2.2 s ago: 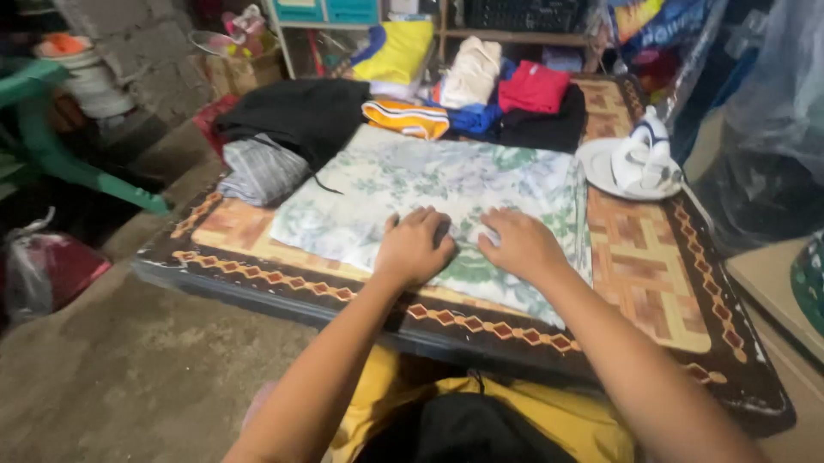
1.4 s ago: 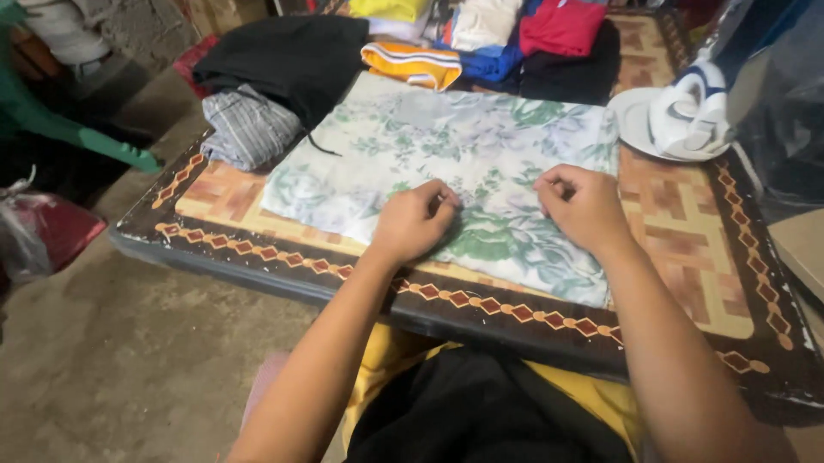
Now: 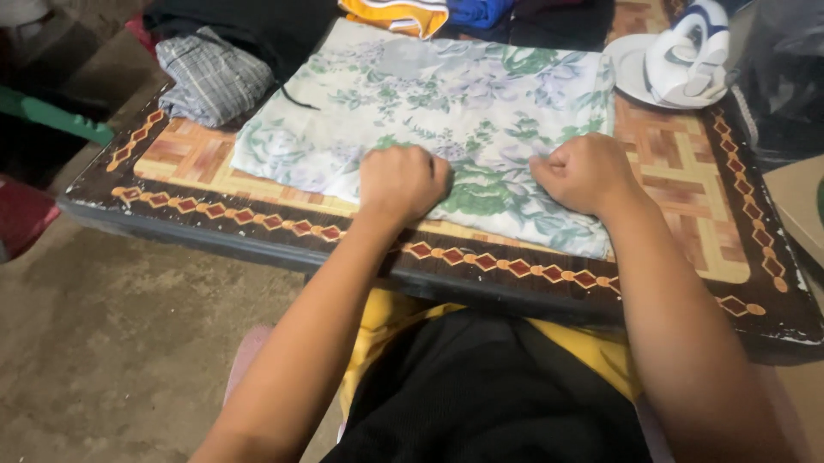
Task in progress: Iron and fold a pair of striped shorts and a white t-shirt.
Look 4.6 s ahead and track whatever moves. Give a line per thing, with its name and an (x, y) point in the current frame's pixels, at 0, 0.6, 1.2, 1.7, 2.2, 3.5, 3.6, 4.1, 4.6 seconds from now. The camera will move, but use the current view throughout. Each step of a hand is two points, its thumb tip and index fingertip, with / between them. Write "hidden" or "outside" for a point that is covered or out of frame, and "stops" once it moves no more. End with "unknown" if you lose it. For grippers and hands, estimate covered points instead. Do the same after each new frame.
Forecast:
dark gray pinstriped shorts: hidden hidden outside outside outside (511, 95) (502, 124) (502, 109) (502, 104)
left hand: (439, 155)/(418, 176) (559, 168)/(547, 161) (719, 109)/(734, 60) (718, 70)/(702, 10) outside outside/(426, 5) (446, 52)/(411, 59) (435, 94)/(409, 101) (429, 82)/(396, 84)
right hand: (532, 170)/(558, 184) (552, 136)/(574, 156) outside outside outside (616, 32)/(610, 37) (600, 44)/(600, 46) (559, 96)/(574, 92) (569, 111)/(589, 113)

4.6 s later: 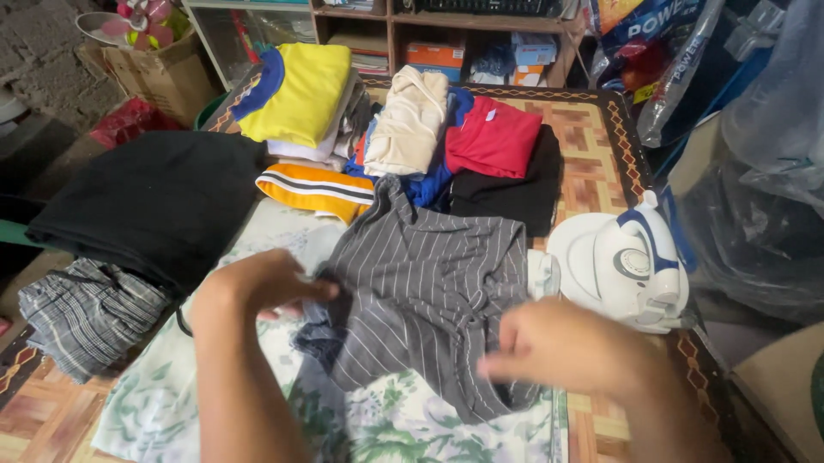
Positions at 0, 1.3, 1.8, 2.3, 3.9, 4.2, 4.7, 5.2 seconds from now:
dark gray pinstriped shorts: (425, 302) (417, 305) (417, 316) (388, 352) (414, 331) (422, 332) stops
left hand: (332, 294)/(302, 285) (377, 327)/(331, 315) (322, 282)/(344, 271) (282, 427)/(290, 379) (517, 462)/outside (533, 452)/(539, 450) (530, 442)/(518, 448) (525, 455)/(524, 447)
right hand: (483, 362)/(512, 351) (521, 412)/(523, 384) (555, 380)/(561, 361) outside (545, 233)/(535, 228) (531, 247)/(533, 228) (554, 230)/(546, 211) (510, 260)/(533, 269)

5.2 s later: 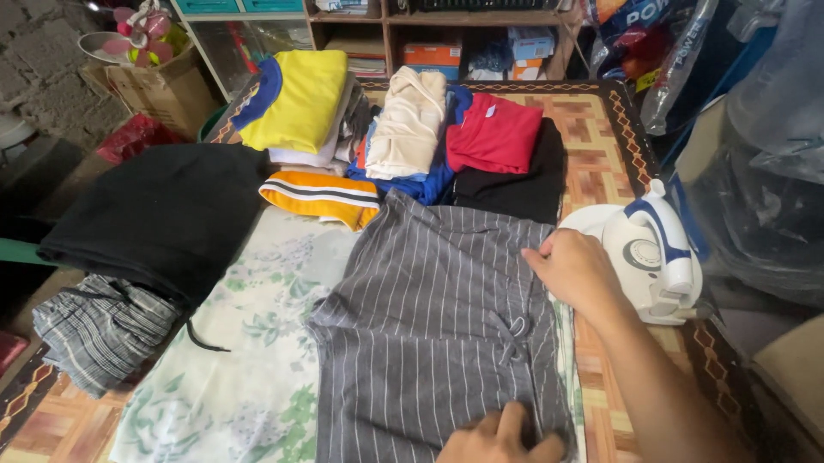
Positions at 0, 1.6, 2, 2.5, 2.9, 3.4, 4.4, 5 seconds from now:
dark gray pinstriped shorts: (440, 332) (458, 326) (461, 287) (446, 296) (444, 336) (466, 382) (448, 374) (451, 337)
right hand: (522, 254)/(547, 262) (518, 239)/(534, 213) (402, 366)/(398, 301) (411, 356)/(408, 310) outside/(478, 424) outside/(524, 450) outside/(524, 451) outside/(534, 452)

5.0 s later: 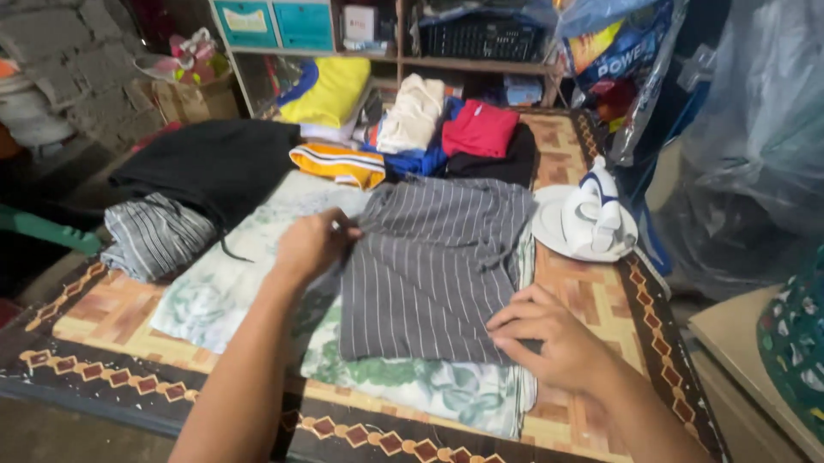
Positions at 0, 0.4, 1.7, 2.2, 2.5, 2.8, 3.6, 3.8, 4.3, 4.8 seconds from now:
dark gray pinstriped shorts: (435, 264) (444, 259) (442, 273) (433, 285) (438, 273) (419, 262) stops
white and blue clothes iron: (596, 216) (596, 216) (596, 216) (596, 216) (596, 216) (596, 216) (570, 260) (463, 320) (454, 281) (465, 301)
left hand: (362, 240)/(346, 236) (363, 217)/(346, 225) (372, 376)/(378, 356) (365, 305)/(328, 321) (357, 293)/(330, 295) (404, 273)/(389, 262) (400, 296)/(402, 268) (405, 302)/(407, 261) (404, 353)/(395, 259) (406, 353)/(396, 259)
right hand: (501, 348)/(496, 338) (529, 308)/(524, 290) (516, 331)/(516, 299) (518, 318)/(526, 305) (527, 319)/(532, 308) (589, 223)/(605, 206) (560, 223)/(567, 196) (459, 284)/(462, 248) (439, 251)/(449, 226) (447, 266)/(457, 236)

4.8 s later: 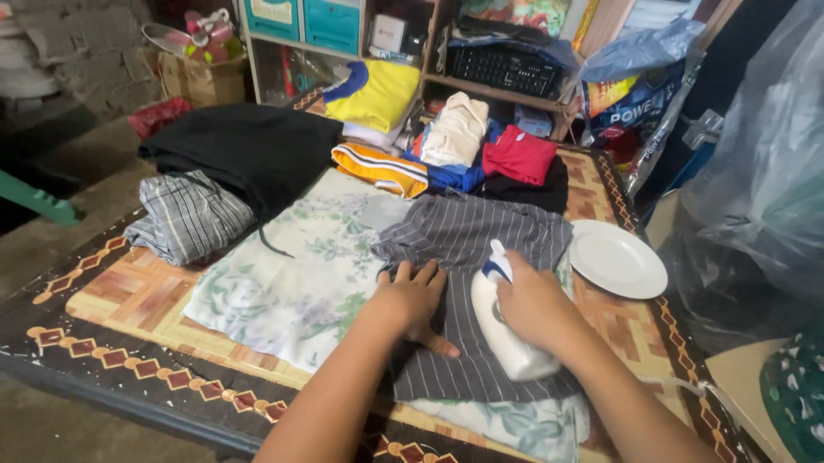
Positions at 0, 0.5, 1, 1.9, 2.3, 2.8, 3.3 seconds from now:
white and blue clothes iron: (511, 319) (511, 345) (518, 341) (527, 358) (462, 284) (493, 342) (453, 298)
left hand: (451, 365)/(439, 271) (437, 314)/(431, 274) (430, 310)/(437, 270) (408, 311)/(422, 253) (396, 319)/(412, 252) (396, 281)/(397, 256) (379, 267)/(385, 243)
right hand: (501, 283)/(509, 255) (503, 320)/(500, 283) (523, 317)/(519, 282) (546, 352)/(540, 317) (451, 262)/(451, 234) (501, 330)/(491, 292) (446, 277)/(439, 242)

